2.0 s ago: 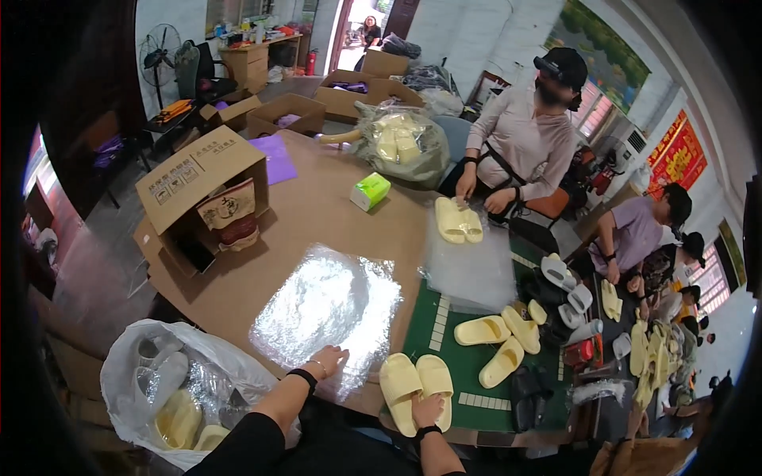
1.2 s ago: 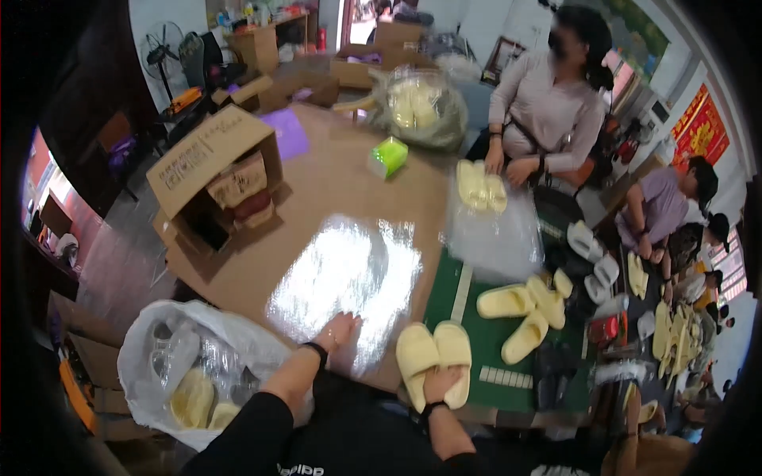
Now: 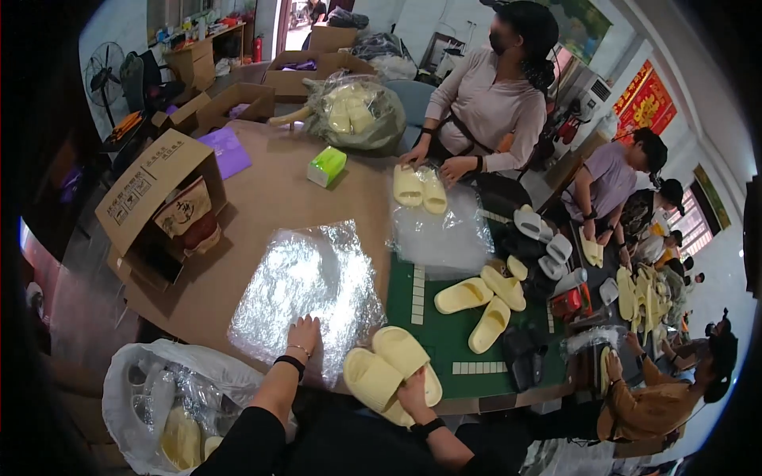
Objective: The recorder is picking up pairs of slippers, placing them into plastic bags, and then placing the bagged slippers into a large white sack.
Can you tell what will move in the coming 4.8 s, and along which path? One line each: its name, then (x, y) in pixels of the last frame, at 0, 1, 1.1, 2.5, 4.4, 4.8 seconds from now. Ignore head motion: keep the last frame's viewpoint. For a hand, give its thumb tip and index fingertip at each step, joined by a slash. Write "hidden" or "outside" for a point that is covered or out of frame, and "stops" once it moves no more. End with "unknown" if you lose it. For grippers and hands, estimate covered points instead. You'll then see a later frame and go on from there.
pair of yellow slippers: (391, 374) (372, 337) (371, 328) (344, 301) (363, 272) (284, 264)
clear plastic bag: (312, 297) (360, 312) (361, 308) (344, 319) (369, 300) (284, 292)
left hand: (311, 334)/(314, 320) (366, 346)/(375, 329) (371, 351)/(381, 332) (318, 346)/(315, 351) (376, 364)/(393, 339) (311, 457)/(311, 436)
right hand: (398, 380)/(396, 361) (372, 346)/(374, 336) (369, 337)/(373, 325) (380, 353)/(391, 351) (385, 358)/(380, 334) (313, 332)/(295, 292)

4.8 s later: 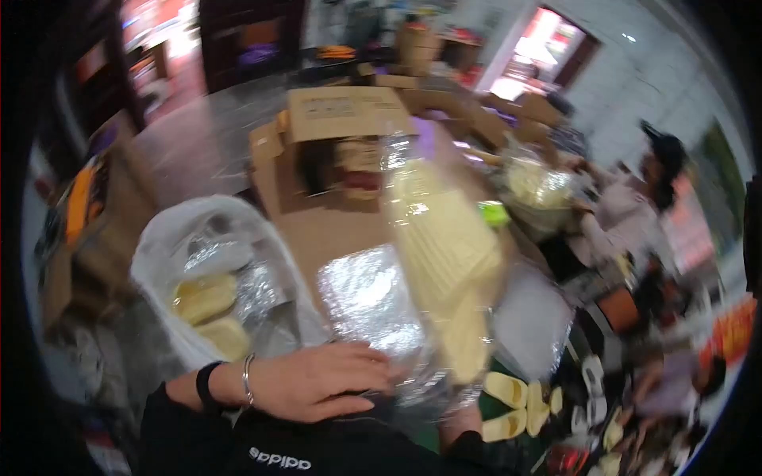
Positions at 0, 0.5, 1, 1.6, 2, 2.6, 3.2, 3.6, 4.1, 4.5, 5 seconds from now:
pair of yellow slippers: (446, 262) (288, 226) (235, 287) (245, 278) (237, 277) (267, 264) (250, 271) stops
clear plastic bag: (441, 280) (285, 250) (245, 302) (252, 290) (243, 290) (263, 277) (248, 276) stops
pair of black slippers: (502, 472) (502, 472) (502, 472) (502, 472) (502, 472) (502, 472) (502, 472) (507, 467) (492, 468) (480, 468) (446, 435)
large white sack: (224, 286) (224, 286) (236, 294) (242, 288) (233, 285) (247, 281) stops
left hand: (367, 398)/(387, 384) (159, 312)/(135, 300) (174, 322)/(161, 306) (266, 321)/(281, 270) (282, 301)/(288, 258) (284, 275)/(293, 246) (415, 349)/(412, 337) (375, 335)/(375, 320) (380, 353)/(396, 328) (381, 342)/(394, 325) (359, 322)/(385, 308)
right hand: (431, 322)/(444, 286) (325, 282)/(321, 233) (284, 288)/(280, 252) (320, 268)/(326, 265) (290, 277)/(294, 279) (407, 347)/(410, 339) (485, 424)/(492, 428) (499, 470)/(511, 475) (483, 471)/outside (459, 470)/(462, 470) (440, 432)/(449, 441)

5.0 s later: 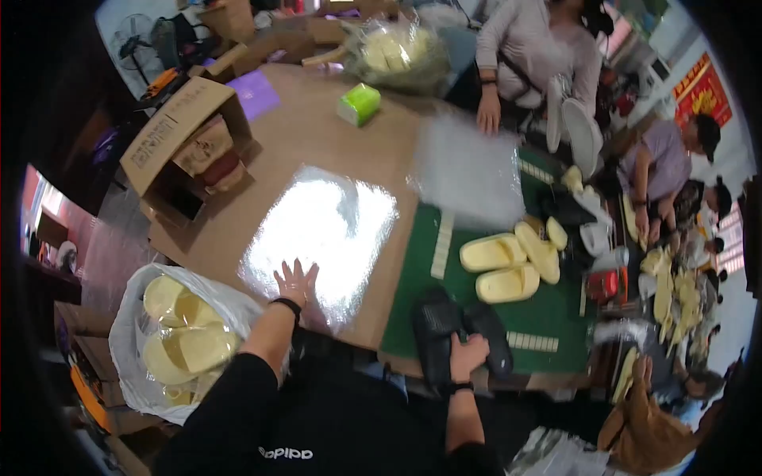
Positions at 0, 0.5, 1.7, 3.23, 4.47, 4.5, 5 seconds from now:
pair of black slippers: (460, 338) (465, 340) (435, 333) (400, 316) (391, 261) stops
clear plastic bag: (319, 246) (321, 247) (325, 247) (384, 278) (390, 278) (390, 280) (391, 271)
left hand: (304, 294)/(314, 264) (317, 293)/(319, 271) (345, 285)/(348, 281) (377, 294)/(389, 277) (358, 300)/(333, 289) (359, 302)/(335, 293) (330, 285)/(328, 286)
right hand: (455, 337)/(470, 340) (466, 338)/(491, 339) (440, 340)/(455, 333) (405, 311)/(410, 305) (441, 344)/(448, 340) (446, 339)/(454, 336) (425, 310)/(422, 309)

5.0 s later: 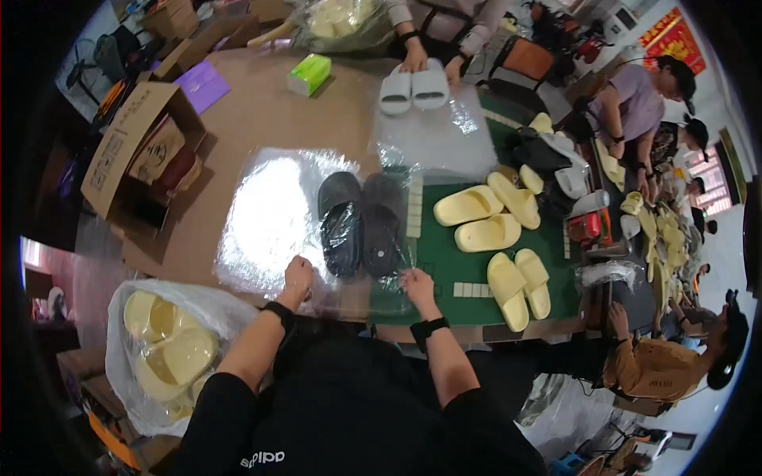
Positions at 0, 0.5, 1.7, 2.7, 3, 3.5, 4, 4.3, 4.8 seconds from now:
pair of black slippers: (361, 224) (361, 224) (374, 170) (160, 373) (175, 402) (172, 377) (165, 389) (162, 375) (171, 394)
clear plastic bag: (361, 240) (355, 249) (375, 181) (179, 366) (189, 396) (186, 378) (182, 387) (178, 373) (190, 391)
large white sack: (181, 355) (181, 355) (181, 355) (199, 366) (197, 356) (189, 342) (178, 357) (173, 347) (185, 359)
left hand: (303, 266)/(301, 268) (302, 295)/(317, 288) (339, 243)/(348, 236) (206, 440)/(189, 435) (196, 453)/(175, 442) (192, 445)/(167, 429) (240, 420)/(194, 380) (219, 390)/(188, 353) (217, 396)/(183, 367)
right hand: (403, 273)/(400, 273) (412, 304)/(396, 290) (420, 254)/(414, 245) (193, 361)/(173, 333) (216, 387)/(194, 371) (211, 364)/(204, 345) (218, 376)/(206, 355) (255, 399)/(243, 378) (266, 401)/(262, 396)

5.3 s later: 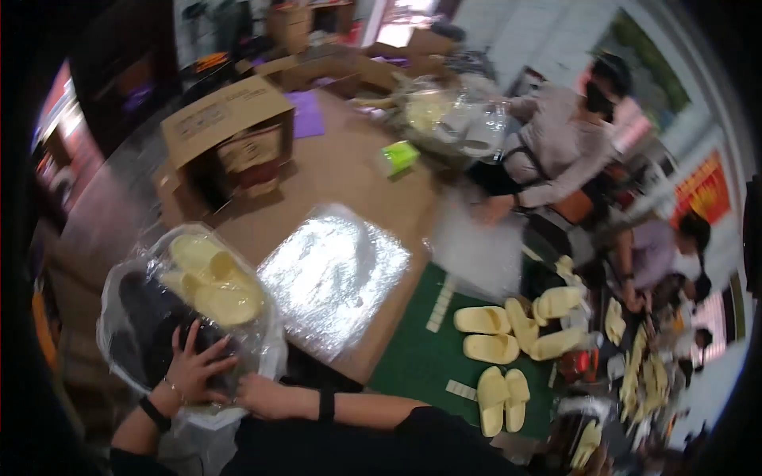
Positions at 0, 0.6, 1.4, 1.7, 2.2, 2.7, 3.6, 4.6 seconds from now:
pair of black slippers: (161, 333) (175, 334) (182, 331) stops
pair of yellow slippers: (504, 400) (504, 400) (512, 393) (504, 398) (475, 401) (412, 361) (410, 360) (393, 367)
left hand: (227, 405)/(231, 362) (237, 394)/(245, 372) (372, 305)/(373, 299) (326, 314)/(341, 294) (322, 345)/(338, 307) (335, 317)/(350, 302) (337, 338)/(359, 308) (360, 303)/(355, 310)
right hand: (246, 405)/(226, 396) (235, 403)/(229, 392) (488, 399)/(493, 397) (500, 412)/(517, 410) (474, 411)/(487, 413) (406, 365)/(422, 367) (407, 365)/(428, 365) (394, 377)/(403, 373)

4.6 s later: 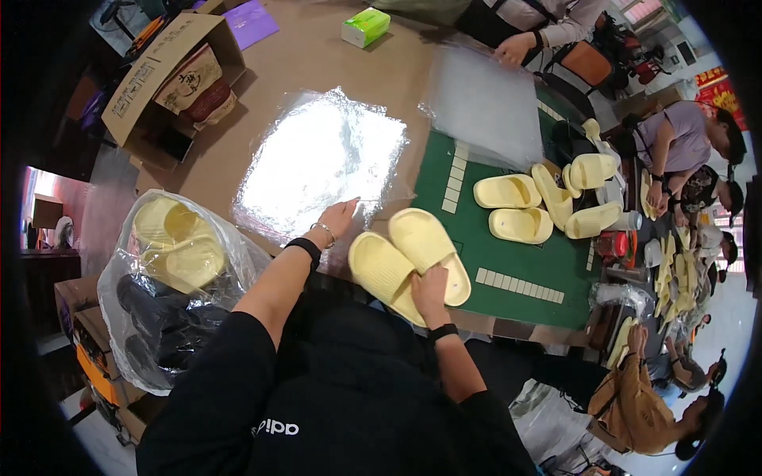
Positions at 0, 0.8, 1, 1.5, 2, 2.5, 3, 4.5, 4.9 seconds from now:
pair of yellow slippers: (410, 264) (407, 237) (402, 212) (430, 207) (437, 212) stops
clear plastic bag: (324, 173) (393, 193) (405, 197) (455, 224) (439, 235) (438, 235) (436, 229) (439, 235) (436, 236)
left hand: (355, 198)/(355, 207) (418, 260)/(436, 243) (435, 273)/(455, 258) (454, 308)/(472, 301) (413, 249)/(403, 215) (410, 239)/(397, 237) (401, 248)/(394, 246) (385, 245)/(391, 239) (387, 238)/(387, 235)
right hand: (414, 276)/(424, 268) (414, 241)/(412, 229) (410, 222)/(416, 212) (433, 203)/(443, 207) (421, 262)/(440, 248) (495, 301)/(486, 298) (448, 261)/(452, 260) (327, 278)/(307, 241) (322, 281)/(307, 247)

